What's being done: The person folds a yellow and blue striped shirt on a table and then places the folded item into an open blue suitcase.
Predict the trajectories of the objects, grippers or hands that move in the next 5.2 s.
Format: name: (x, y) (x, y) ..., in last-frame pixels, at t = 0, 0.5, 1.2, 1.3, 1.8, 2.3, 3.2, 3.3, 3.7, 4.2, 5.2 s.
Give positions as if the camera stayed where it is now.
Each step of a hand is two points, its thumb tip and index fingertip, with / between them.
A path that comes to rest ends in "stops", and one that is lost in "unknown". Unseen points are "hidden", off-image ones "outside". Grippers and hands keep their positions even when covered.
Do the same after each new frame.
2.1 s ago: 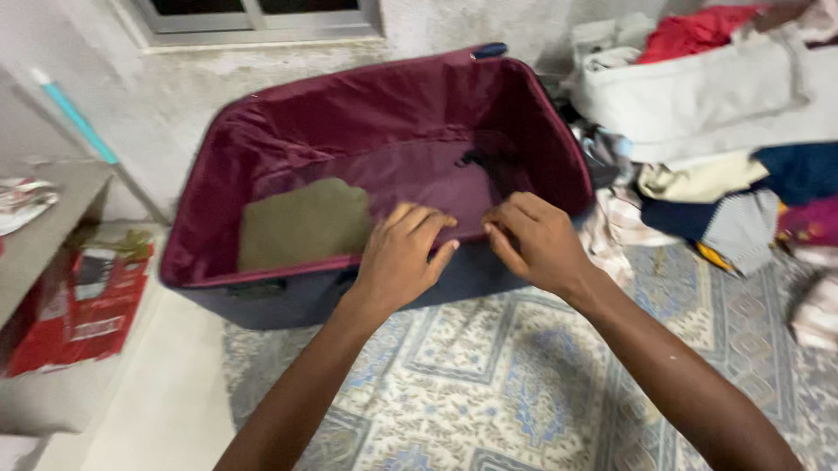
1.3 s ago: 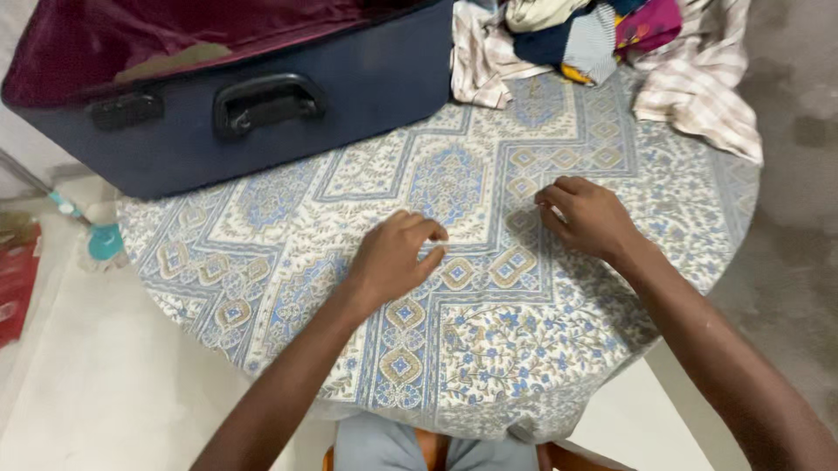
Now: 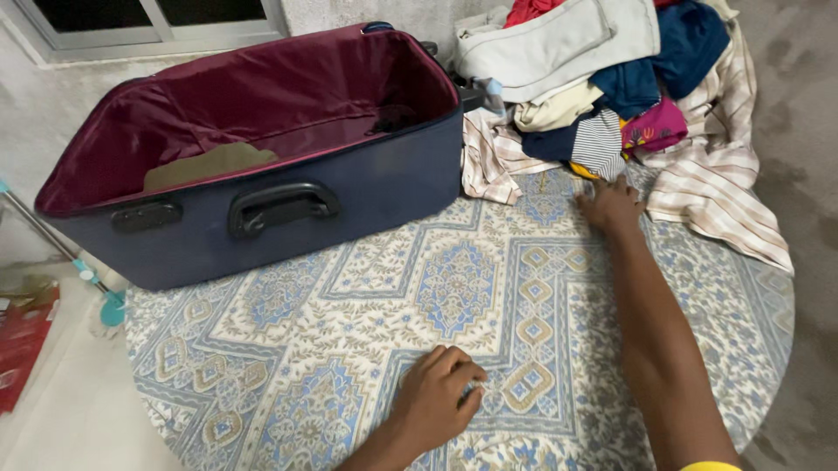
yellow and navy striped long-sleeve shirt: (583, 144) (590, 144) (585, 245) (569, 273) (514, 346) (466, 343) (455, 359) (453, 351) (431, 365) (433, 347) (422, 378)
left hand: (478, 392)/(478, 380) (481, 392)/(481, 382) (477, 319)/(474, 312) (469, 282)/(468, 284) (449, 280)/(440, 276) (319, 280)/(280, 269) (395, 265)/(392, 263) (360, 261)/(359, 248) (332, 271)/(296, 243) (324, 236)/(318, 231) (389, 464)/(383, 382)
right hand: (577, 198)/(598, 180) (602, 181)/(619, 171) (523, 321)/(517, 307) (504, 354)/(493, 338) (457, 459)/(443, 441) (539, 288)/(545, 266) (539, 298)/(546, 273) (543, 296)/(551, 277) (522, 263)/(531, 247) (554, 242)/(574, 234) (518, 345)/(506, 312)

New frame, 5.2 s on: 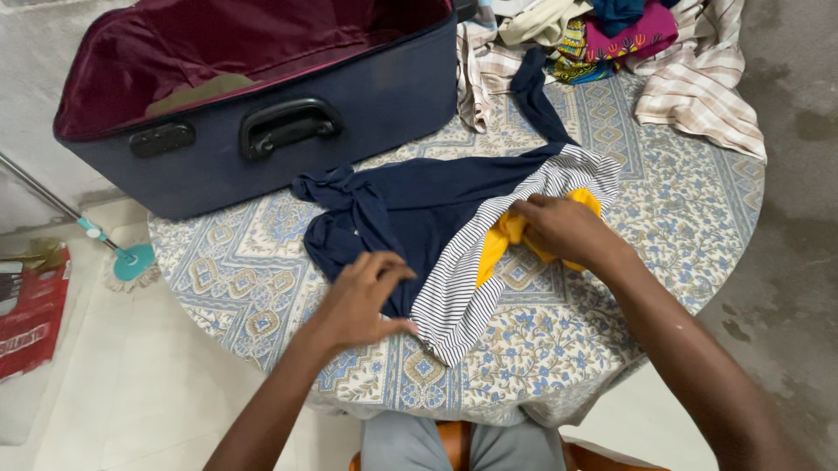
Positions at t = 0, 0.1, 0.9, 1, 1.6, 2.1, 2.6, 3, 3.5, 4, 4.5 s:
yellow and navy striped long-sleeve shirt: (452, 235) (452, 236) (455, 208) (456, 202) (440, 228) (453, 271) (463, 262) (453, 250) (451, 245) (456, 240) (457, 214)
left hand: (423, 335)/(410, 274) (424, 361)/(430, 297) (394, 273)/(377, 249) (383, 259)/(371, 243) (182, 294)/(192, 315) (333, 290)/(325, 298) (372, 205)/(356, 206) (310, 197)/(287, 188) (383, 207)/(370, 177) (471, 326)/(477, 291) (448, 205)/(448, 200)
right hand: (524, 237)/(511, 211) (532, 211)/(525, 194) (514, 241)/(504, 216) (515, 228)/(501, 208) (574, 184)/(570, 195) (541, 265)/(539, 254) (589, 198)/(598, 181) (587, 191)/(601, 176) (557, 178)/(566, 163) (560, 271)/(553, 242) (551, 200)/(546, 196)

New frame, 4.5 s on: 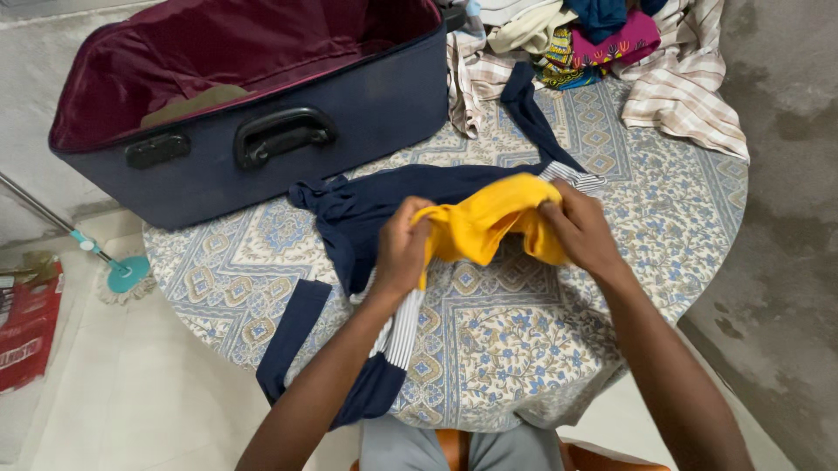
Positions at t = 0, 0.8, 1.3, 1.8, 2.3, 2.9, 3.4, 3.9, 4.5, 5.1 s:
yellow and navy striped long-sleeve shirt: (445, 222) (489, 204) (457, 181) (412, 189) (376, 200) (388, 199) (409, 213) (466, 249) (478, 251) (474, 269)
left hand: (435, 214)/(435, 209) (524, 159)/(487, 124) (467, 170)/(455, 145) (296, 113)/(292, 82) (180, 116)/(181, 88) (194, 152)/(175, 138) (199, 196)/(171, 184) (317, 259)/(296, 245) (448, 315)/(453, 293) (478, 375)/(478, 367)
right hand: (537, 206)/(532, 202) (505, 193)/(515, 155) (477, 226)/(469, 171) (509, 219)/(495, 149) (493, 246)/(484, 191) (555, 222)/(559, 160) (611, 204)/(606, 179) (633, 252)/(629, 197) (486, 212)/(483, 206) (485, 154)/(492, 139)

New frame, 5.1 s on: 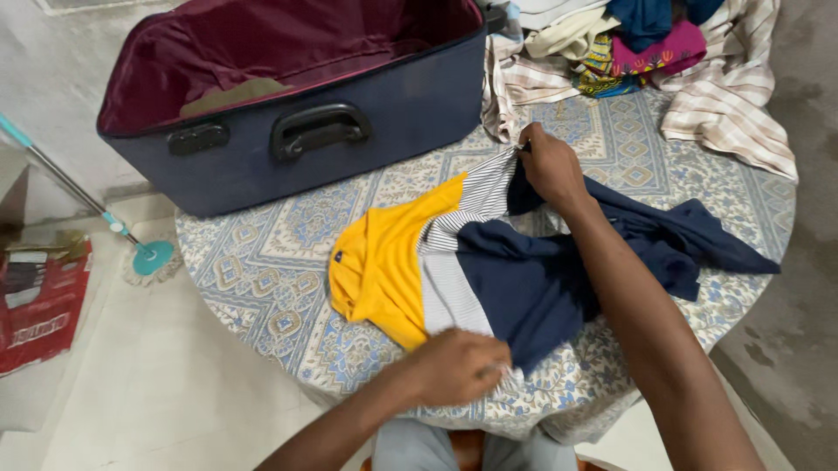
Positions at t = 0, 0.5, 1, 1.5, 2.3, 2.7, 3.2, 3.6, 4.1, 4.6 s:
yellow and navy striped long-sleeve shirt: (504, 268) (501, 282) (493, 262) (483, 267) (492, 267) (502, 249) (518, 225) (522, 223) (524, 218) (527, 209)
left hand: (505, 375)/(505, 368) (396, 229)/(375, 211) (346, 183)/(330, 174) (339, 184)/(319, 176) (371, 304)/(359, 278) (364, 329)/(369, 288) (351, 247)/(353, 242) (354, 234)/(357, 235) (384, 266)/(385, 231) (396, 270)/(391, 238)
right hand: (520, 153)/(528, 138) (497, 190)/(502, 176) (484, 174)/(488, 156) (510, 208)/(518, 192) (510, 269)/(511, 258) (536, 286)/(527, 270) (549, 193)/(553, 178) (491, 271)/(478, 236) (533, 172)/(526, 163) (546, 173)/(550, 136)

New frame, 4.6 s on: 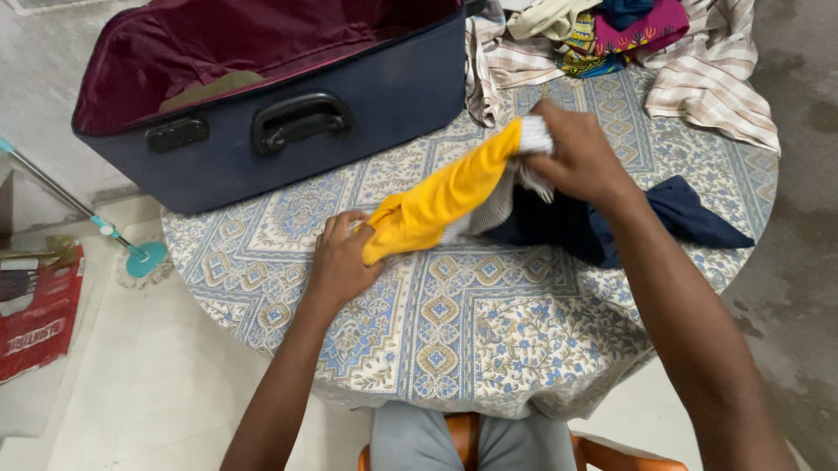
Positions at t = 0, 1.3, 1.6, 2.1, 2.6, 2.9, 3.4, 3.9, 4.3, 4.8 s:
yellow and navy striped long-sleeve shirt: (504, 194) (493, 242) (455, 264) (446, 246) (466, 243) (466, 236) (461, 235) (462, 228) (461, 227) (466, 244)
left hand: (380, 260)/(373, 229) (438, 368)/(445, 321) (385, 364)/(379, 339) (373, 294)/(349, 264) (415, 240)/(378, 210) (397, 230)/(365, 213) (364, 176)/(353, 175) (431, 302)/(421, 280) (401, 328)/(409, 303) (328, 347)/(334, 336)
right hand: (521, 158)/(524, 121) (470, 109)/(484, 68) (427, 174)/(419, 126) (501, 204)/(509, 173) (603, 167)/(600, 158) (622, 81)/(631, 71) (547, 131)/(557, 83) (584, 223)/(573, 195) (629, 189)/(620, 176) (602, 281)/(618, 236)

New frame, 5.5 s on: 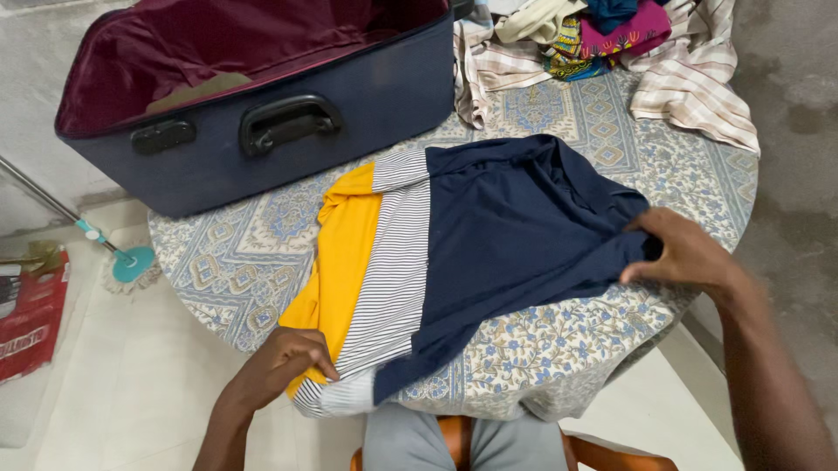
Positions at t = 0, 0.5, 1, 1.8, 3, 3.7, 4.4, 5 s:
yellow and navy striped long-sleeve shirt: (458, 255) (459, 259) (460, 245) (442, 240) (447, 253) (450, 251) (452, 248) (449, 235)
left hand: (318, 357)/(323, 369) (342, 284)/(340, 284) (340, 201)/(319, 194) (287, 173)/(288, 186) (286, 190)/(275, 204) (298, 192)/(283, 189) (303, 198)/(279, 201) (360, 247)/(348, 253)
right hand: (625, 273)/(629, 234) (655, 258)/(639, 228) (575, 171)/(582, 158) (605, 87)/(614, 94) (495, 142)/(489, 98) (569, 155)/(586, 146) (564, 145)/(573, 127) (542, 207)/(548, 197)

